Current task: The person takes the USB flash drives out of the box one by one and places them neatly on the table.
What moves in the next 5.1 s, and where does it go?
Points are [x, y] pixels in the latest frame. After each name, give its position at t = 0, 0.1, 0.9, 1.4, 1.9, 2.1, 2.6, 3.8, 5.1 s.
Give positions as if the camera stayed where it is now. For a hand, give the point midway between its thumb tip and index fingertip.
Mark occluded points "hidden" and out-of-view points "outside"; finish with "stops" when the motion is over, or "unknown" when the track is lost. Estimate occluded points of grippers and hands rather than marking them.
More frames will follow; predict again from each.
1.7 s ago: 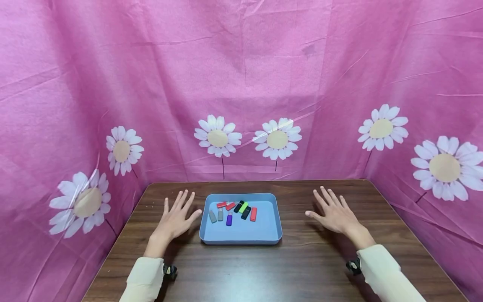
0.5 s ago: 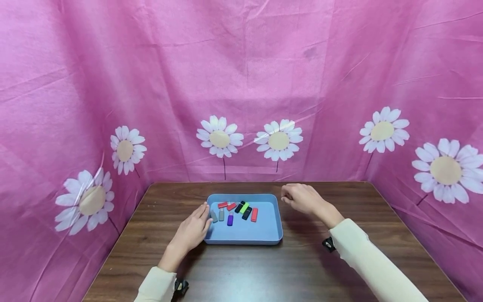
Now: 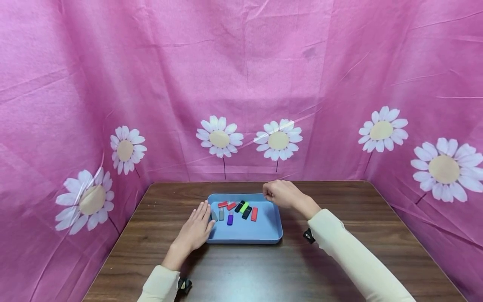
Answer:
red USB flash drive: [254, 214] [254, 214] [254, 214] [254, 214] [254, 212] [254, 212] [255, 211] [258, 203] [279, 196]
right hand: [272, 199] [270, 200] [258, 207] [259, 215] [258, 219] [258, 218] [258, 217] [262, 209] [282, 198]

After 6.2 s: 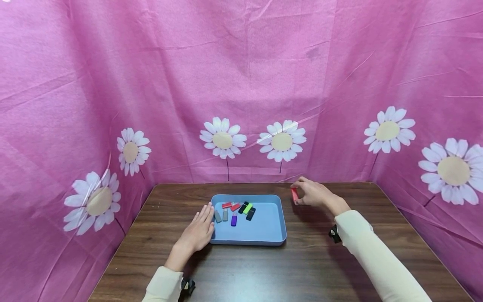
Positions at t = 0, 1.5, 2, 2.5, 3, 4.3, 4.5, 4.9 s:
right hand: [299, 197] [297, 203] [297, 204] [296, 204] [296, 199] [268, 195] [263, 196] [255, 201]

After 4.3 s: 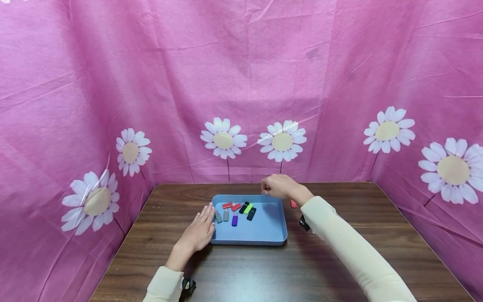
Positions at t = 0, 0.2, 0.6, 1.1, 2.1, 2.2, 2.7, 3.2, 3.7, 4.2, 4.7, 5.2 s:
black USB flash drive: [251, 214] [251, 214] [251, 214] [251, 214] [252, 214] [252, 214] [252, 213] [253, 213] [254, 209] [255, 206] [258, 203] [264, 199]
right hand: [269, 195] [263, 196] [255, 201] [254, 207] [255, 217] [256, 217] [258, 217] [258, 216] [258, 214] [258, 212] [263, 207] [268, 204]

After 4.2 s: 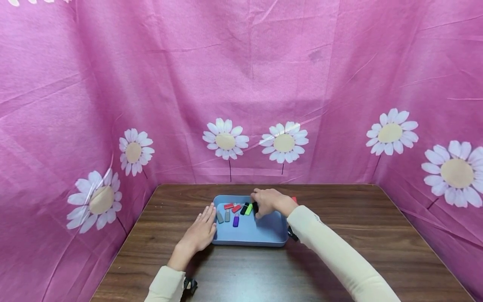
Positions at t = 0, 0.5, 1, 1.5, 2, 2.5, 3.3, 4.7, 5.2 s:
black USB flash drive: [256, 207] [259, 204] [266, 200] [271, 197] [280, 194] [293, 194] [306, 194] [306, 201] [304, 203]
right hand: [259, 213] [264, 208] [270, 205] [275, 201] [284, 197] [296, 197] [310, 196] [312, 204] [310, 206]

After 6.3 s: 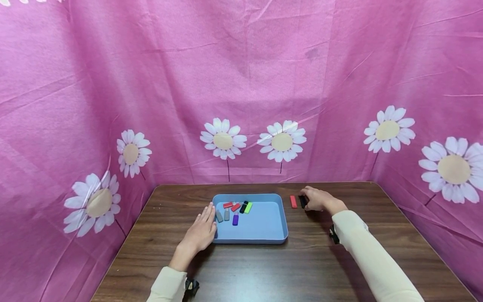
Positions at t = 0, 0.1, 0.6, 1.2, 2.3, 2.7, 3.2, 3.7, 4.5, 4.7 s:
right hand: [310, 204] [310, 203] [307, 199] [292, 196] [258, 198] [253, 199] [249, 203] [248, 211] stops

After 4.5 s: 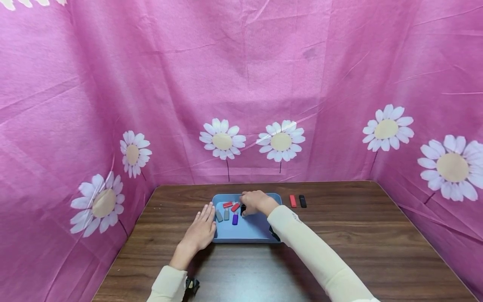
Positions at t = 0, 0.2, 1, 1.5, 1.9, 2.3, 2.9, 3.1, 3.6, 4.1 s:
black USB flash drive: [243, 208] [243, 208] [244, 209] [245, 208] [246, 206] [249, 204] [257, 199] [261, 198] [273, 194] [285, 192]
right hand: [246, 212] [246, 212] [247, 213] [247, 213] [249, 211] [252, 209] [261, 203] [266, 201] [277, 198] [288, 194]

